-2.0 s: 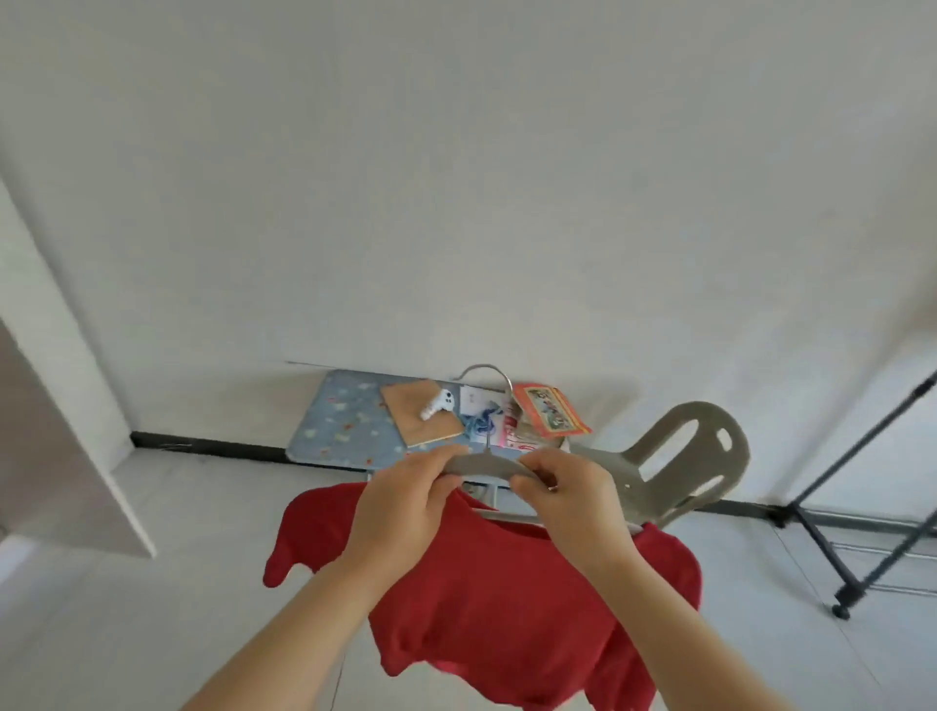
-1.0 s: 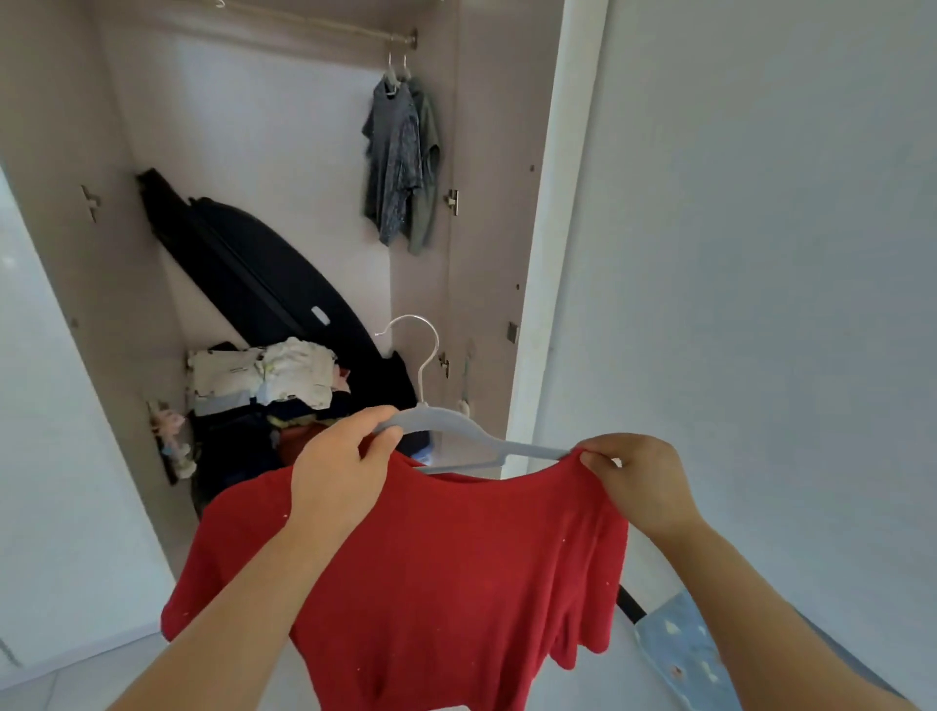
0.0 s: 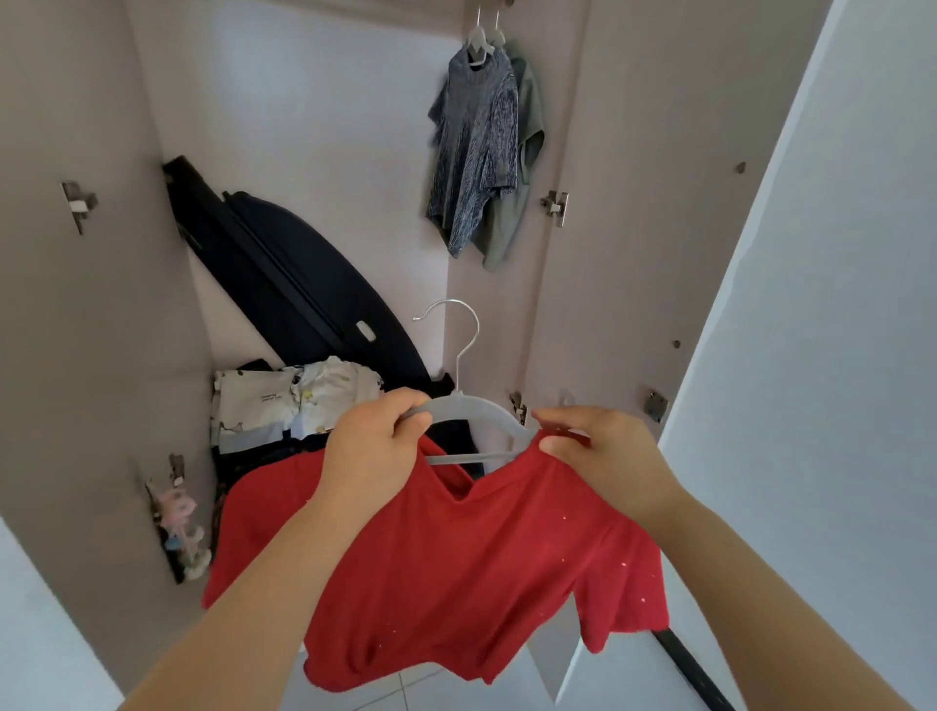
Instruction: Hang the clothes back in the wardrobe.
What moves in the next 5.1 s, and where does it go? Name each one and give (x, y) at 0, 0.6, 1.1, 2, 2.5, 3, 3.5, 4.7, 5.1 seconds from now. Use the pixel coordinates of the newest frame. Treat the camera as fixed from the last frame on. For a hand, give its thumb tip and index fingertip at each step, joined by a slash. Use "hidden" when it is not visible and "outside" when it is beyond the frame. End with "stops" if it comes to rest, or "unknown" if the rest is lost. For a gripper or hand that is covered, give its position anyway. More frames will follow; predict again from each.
red T-shirt on hanger: (439, 564) (475, 433) (423, 293) (436, 122) (459, 132) (439, 155) (421, 178) hidden hidden
left hand: (420, 409)/(431, 407) (399, 327)/(405, 318) (363, 205)/(366, 196) (379, 55)/(370, 22) (390, 56)/(383, 22) (374, 91)/(368, 61) (312, 277)/(296, 254) outside unknown
right hand: (540, 438)/(526, 419) (506, 326)/(502, 325) (447, 211)/(436, 183) (465, 29)/(458, 19) (474, 50)/(472, 49) (455, 89)/(454, 61) (337, 280)/(331, 261) outside unknown

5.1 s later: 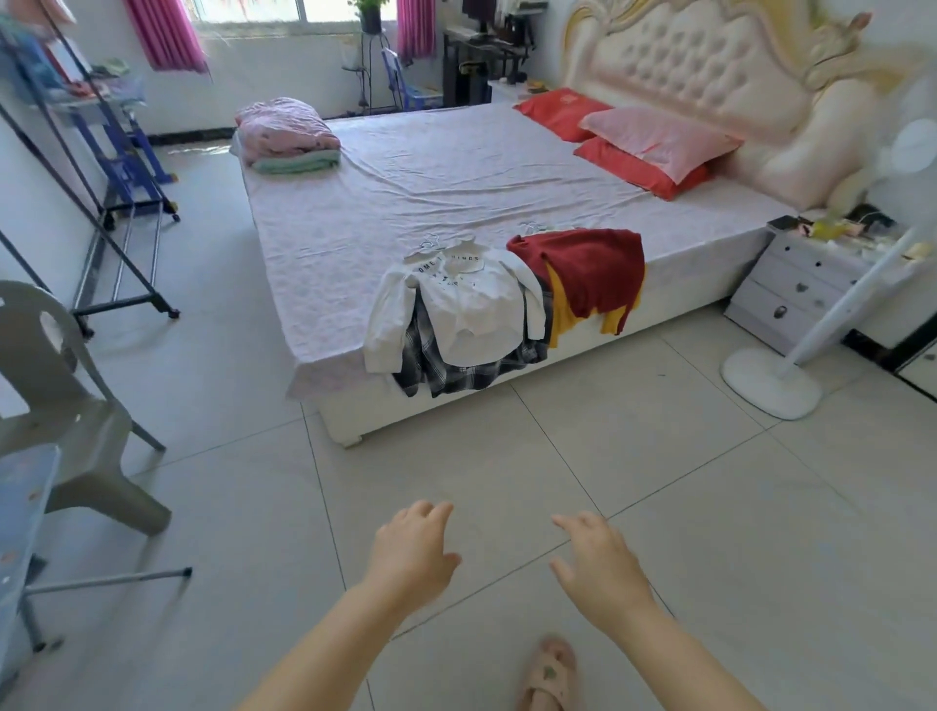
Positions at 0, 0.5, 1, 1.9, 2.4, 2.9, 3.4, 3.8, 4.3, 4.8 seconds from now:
white lettered shirt on hanger: (466, 303) (466, 303) (466, 303) (458, 302) (456, 310) (441, 255) (406, 263) (366, 412) outside hidden
left hand: (462, 543)/(452, 491) (483, 348)/(467, 325) (451, 252)/(442, 241) (422, 226)/(410, 224) (416, 242)/(404, 241) (410, 193)/(399, 189) (361, 210)/(358, 213) (302, 365)/(275, 370) unknown
right hand: (548, 550)/(549, 505) (543, 341)/(537, 322) (496, 254)/(494, 244) (447, 229)/(445, 233) (443, 241)/(441, 245) (422, 200)/(422, 190) (363, 199)/(359, 200) (307, 327)/(272, 324) outside unknown

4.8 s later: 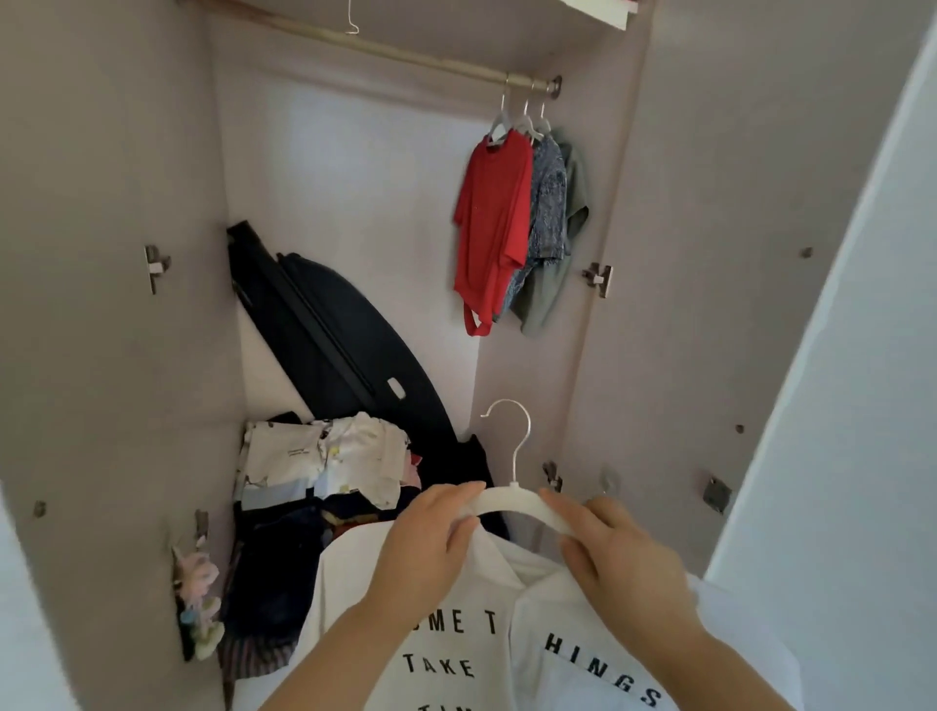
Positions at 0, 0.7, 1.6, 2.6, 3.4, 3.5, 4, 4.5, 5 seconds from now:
white lettered shirt on hanger: (505, 667) (476, 350) (462, 214) (476, 216) (432, 297) (432, 297) hidden hidden hidden
left hand: (472, 513)/(484, 475) (435, 284)/(442, 260) (408, 145)/(406, 118) (415, 167)/(415, 144) (329, 385)/(318, 370) (315, 427)/(300, 414) (315, 630)/(268, 649) outside unknown
right hand: (559, 525)/(538, 476) (499, 273)/(487, 254) (495, 117)/(490, 106) (497, 128)/(496, 113) (370, 400)/(361, 382) (346, 415)/(334, 403) (323, 562)/(297, 571) outside unknown

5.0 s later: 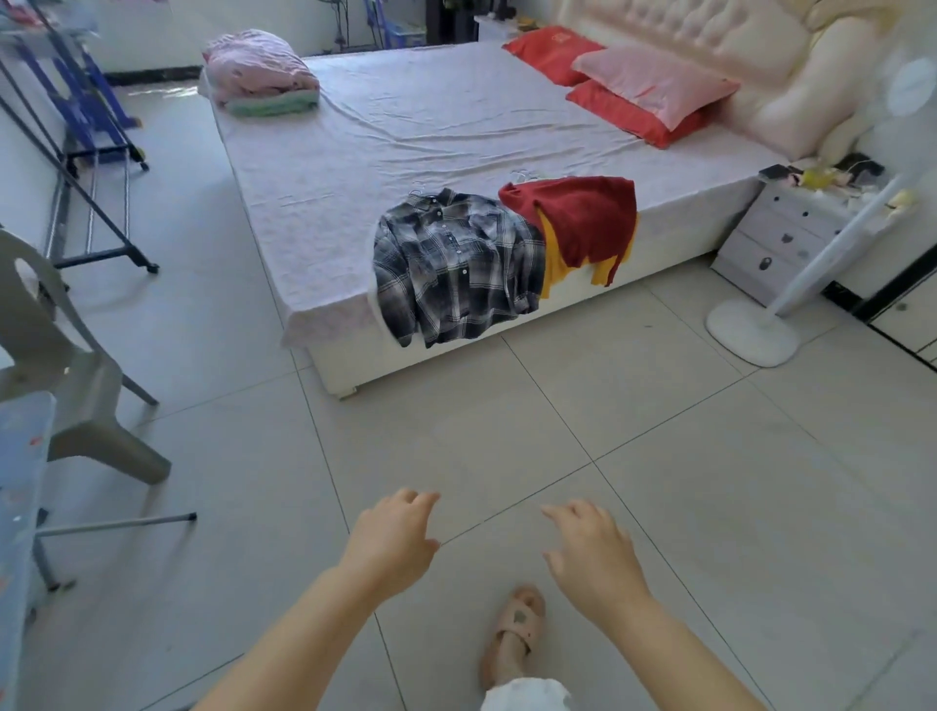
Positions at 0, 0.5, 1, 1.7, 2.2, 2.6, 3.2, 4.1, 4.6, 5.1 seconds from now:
black plaid shirt on hanger: (457, 264) (457, 264) (457, 264) (457, 264) (447, 266) (449, 268) (432, 196) (317, 368) outside hidden
left hand: (441, 527)/(439, 477) (456, 320)/(447, 298) (423, 223)/(420, 219) (403, 154)/(394, 151) (401, 173)/(391, 173) (404, 179)/(394, 180) (401, 131)/(383, 123) (288, 316)/(241, 306) outside unknown
right hand: (542, 533)/(537, 492) (543, 321)/(536, 303) (489, 220)/(486, 212) (445, 157)/(439, 158) (429, 183)/(422, 184) (428, 189)/(428, 188) (405, 127)/(413, 118) (257, 282)/(215, 274) outside unknown

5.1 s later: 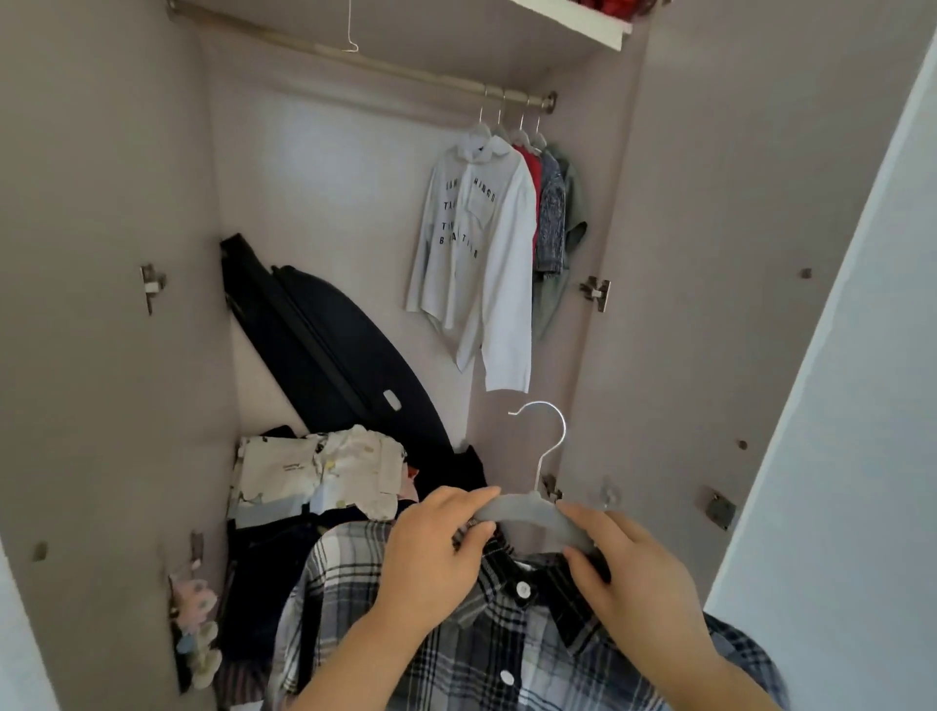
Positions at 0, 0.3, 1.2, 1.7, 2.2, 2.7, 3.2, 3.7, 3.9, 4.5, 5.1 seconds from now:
black plaid shirt on hanger: (512, 660) (468, 489) (440, 259) (456, 218) (455, 217) (453, 238) (436, 268) (436, 268) hidden hidden hidden
left hand: (492, 526)/(503, 488) (436, 392)/(437, 364) (385, 179)/(381, 155) (388, 146)/(387, 123) (394, 157)/(393, 135) (391, 193)/(389, 175) (344, 341)/(335, 324) (297, 525)/(270, 526) (311, 619)/(267, 641) outside unknown
right hand: (562, 572)/(556, 518) (499, 419)/(492, 384) (456, 172)/(450, 160) (472, 122)/(472, 128) (472, 133)/(470, 137) (458, 167)/(458, 144) (380, 352)/(372, 336) (324, 494)/(301, 489) (326, 561)/(300, 573) outside unknown

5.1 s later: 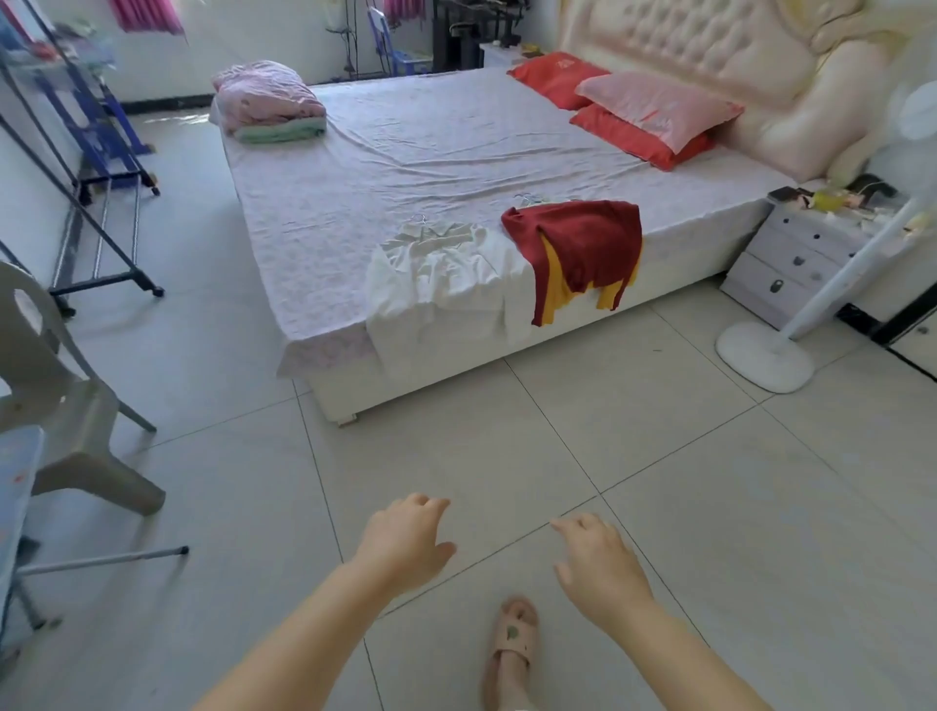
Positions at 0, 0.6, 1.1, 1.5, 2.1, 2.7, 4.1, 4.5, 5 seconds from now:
plain white shirt on hanger: (447, 293) (447, 293) (447, 293) (447, 293) (444, 288) (449, 294) (314, 339) (259, 555) outside
left hand: (458, 531)/(450, 484) (446, 320)/(432, 304) (415, 224)/(407, 217) (398, 193)/(388, 190) (394, 200)/(382, 201) (396, 211)/(386, 213) (269, 243)/(236, 217) (221, 427)/(145, 439) unknown
right hand: (557, 546)/(547, 506) (523, 306)/(517, 293) (477, 223)/(474, 218) (449, 192)/(445, 189) (429, 209)/(429, 213) (427, 215)/(430, 215) (266, 202)/(228, 182) (140, 367)/(87, 366) unknown

